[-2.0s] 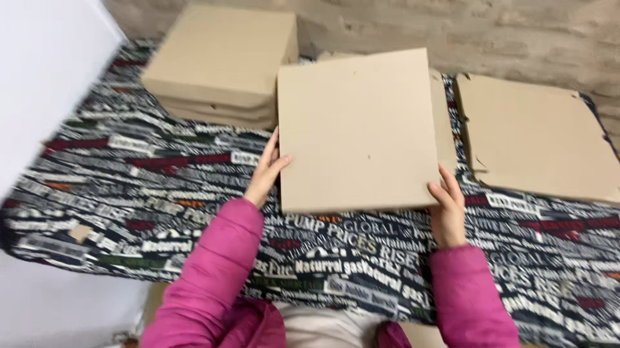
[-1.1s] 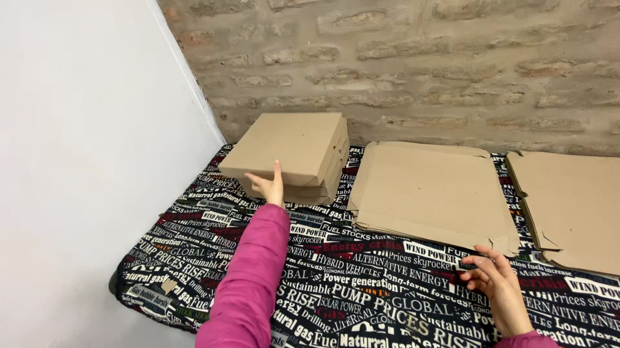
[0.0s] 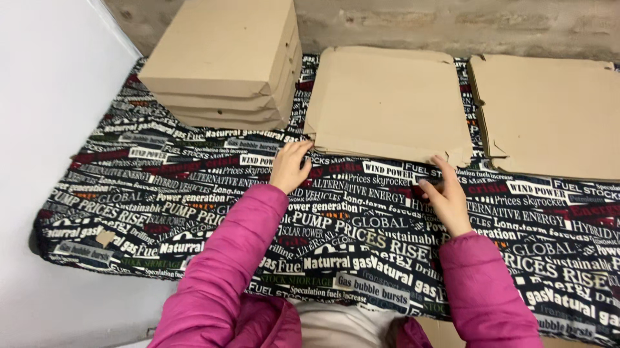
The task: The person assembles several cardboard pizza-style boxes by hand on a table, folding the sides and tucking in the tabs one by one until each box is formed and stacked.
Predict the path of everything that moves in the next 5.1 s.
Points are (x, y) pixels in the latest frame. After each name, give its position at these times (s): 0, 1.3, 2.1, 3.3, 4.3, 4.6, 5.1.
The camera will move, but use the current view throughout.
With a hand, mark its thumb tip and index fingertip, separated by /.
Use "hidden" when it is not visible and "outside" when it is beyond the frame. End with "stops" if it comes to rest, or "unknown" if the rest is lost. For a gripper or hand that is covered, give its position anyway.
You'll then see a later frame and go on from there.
closed brown cardboard pizza box: (223, 41) (212, 60) (207, 83) stops
brown cardboard pizza box base: (387, 102) (387, 102) (375, 116) (391, 127) (350, 114) (349, 113) (357, 113)
left hand: (308, 160)/(315, 144) (275, 65)/(287, 57) (318, 147)/(317, 144) (322, 148)/(309, 137) (333, 178)/(331, 176) (334, 166)/(329, 166) (336, 165)/(331, 165)
right hand: (423, 180)/(438, 157) (409, 176)/(408, 161) (396, 182)/(396, 182) (462, 186)/(449, 169) (358, 169)/(360, 169) stops

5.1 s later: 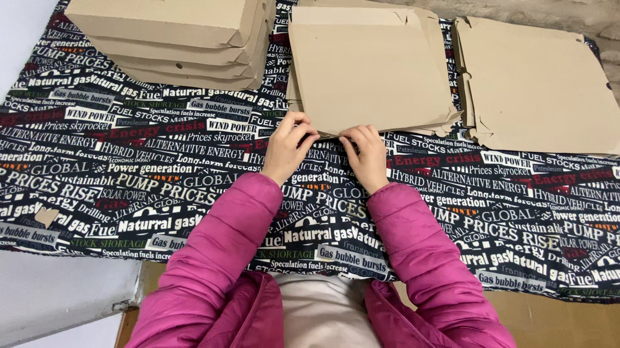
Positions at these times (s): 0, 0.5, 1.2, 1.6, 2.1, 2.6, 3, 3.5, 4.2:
brown cardboard pizza box base: (365, 73) (371, 70) (362, 86) (360, 81) (359, 75) (356, 74) (362, 76) (366, 80) (374, 92)
left hand: (318, 133)/(312, 133) (307, 125)/(302, 113) (336, 164)/(338, 140) (317, 142)/(313, 136) (310, 144)/(311, 143) (308, 131)/(306, 132) (300, 123)/(299, 124) (302, 125)/(302, 119) (335, 168)/(339, 126)
right hand: (340, 137)/(340, 137) (410, 134)/(411, 126) (333, 154)/(334, 148) (346, 158)/(344, 152) (338, 140)/(340, 143) (380, 138)/(378, 129) (371, 133)/(372, 134) (372, 140)/(374, 138) (335, 159)/(332, 132)

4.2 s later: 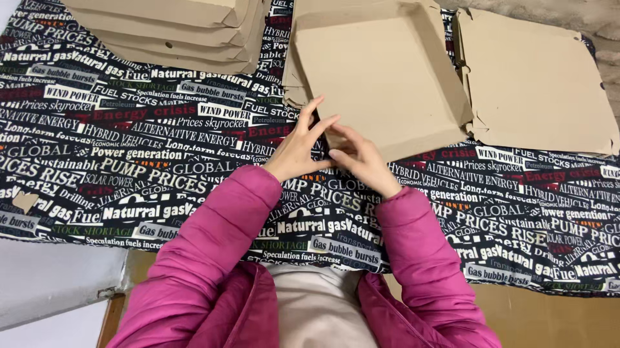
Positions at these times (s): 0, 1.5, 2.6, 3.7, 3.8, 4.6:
brown cardboard pizza box base: (376, 82) (374, 72) (387, 45) (375, 27) stops
left hand: (333, 160)/(338, 117) (279, 105)/(290, 94) (316, 93)/(312, 87) (302, 72)/(298, 59) (303, 70)/(298, 58) (298, 77)/(296, 63)
right hand: (333, 151)/(331, 123) (471, 126)/(477, 120) (490, 143)/(489, 135) (531, 149)/(531, 149) (538, 146)/(538, 149) (522, 116)/(545, 114)

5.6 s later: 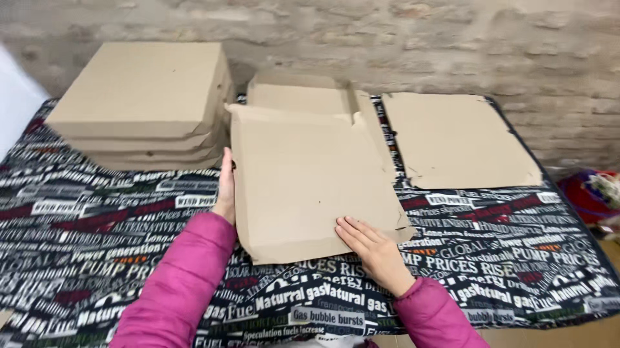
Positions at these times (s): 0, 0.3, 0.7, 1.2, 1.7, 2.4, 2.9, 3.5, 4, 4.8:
brown cardboard pizza box lid: (315, 184) (310, 180) (300, 174) (298, 173) (306, 167) (308, 161) (311, 150) (306, 148) stops
left hand: (228, 148)/(260, 142) (228, 171)/(242, 170) (231, 242)/(246, 228) (233, 251)/(232, 251) (251, 240)/(250, 239) (235, 207)/(240, 206) (285, 219)/(292, 199) (265, 208)/(266, 208) (276, 201)/(271, 202) (239, 186)/(236, 182)
right hand: (373, 249)/(339, 226) (324, 255)/(308, 246) (290, 243)/(294, 244) (291, 238)/(297, 244) (292, 236)/(293, 235) (378, 212)/(362, 208) (319, 208)/(320, 206) (318, 194)/(318, 196) (319, 196)/(317, 198) (387, 192)/(374, 168)

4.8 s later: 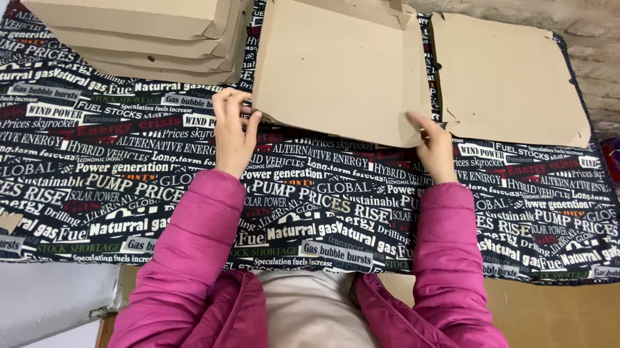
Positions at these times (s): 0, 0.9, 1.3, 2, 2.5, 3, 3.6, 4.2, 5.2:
brown cardboard pizza box lid: (339, 73) (342, 76) (342, 68) (343, 67) (344, 64) (324, 66) (335, 73) (349, 75) (361, 79)
left hand: (256, 110)/(253, 105) (313, 154)/(311, 154) (295, 140)/(301, 143) (287, 131)/(293, 132) (288, 130)/(290, 130) (311, 144)/(311, 126) (316, 164)/(307, 144) (314, 149)/(309, 148) (312, 145)/(306, 144)
right hand: (420, 136)/(413, 107) (330, 155)/(326, 151) (344, 134)/(343, 132) (376, 126)/(377, 122) (360, 134)/(361, 132) (380, 132)/(376, 126) (359, 142)/(358, 141) (355, 143)/(353, 144) (377, 126)/(370, 117)

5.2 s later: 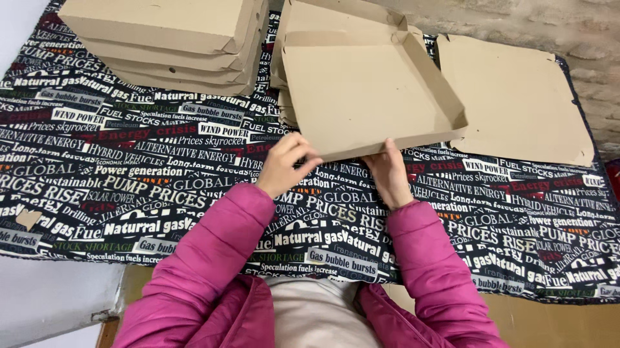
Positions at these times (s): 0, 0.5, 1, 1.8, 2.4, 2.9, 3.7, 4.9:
brown cardboard pizza box base: (334, 18) (334, 18) (370, 64) (296, 115) (300, 151) (328, 154) (343, 152) hidden
brown cardboard pizza box lid: (368, 95) (487, 94) (536, 96) (345, 51) (340, 82) (345, 84) (349, 86) outside
left hand: (320, 156)/(314, 154) (293, 101)/(284, 69) (290, 113)/(283, 103) (285, 140)/(276, 132) (274, 137)/(249, 106) (279, 139)/(278, 109) (289, 146)/(280, 109) (150, 36)/outside
right hand: (383, 140)/(376, 130) (506, 149)/(500, 150) (520, 153)/(533, 174) (351, 97)/(349, 64) (335, 148)/(324, 120) (379, 153)/(371, 132) (412, 162)/(417, 137) (425, 153)/(428, 133)

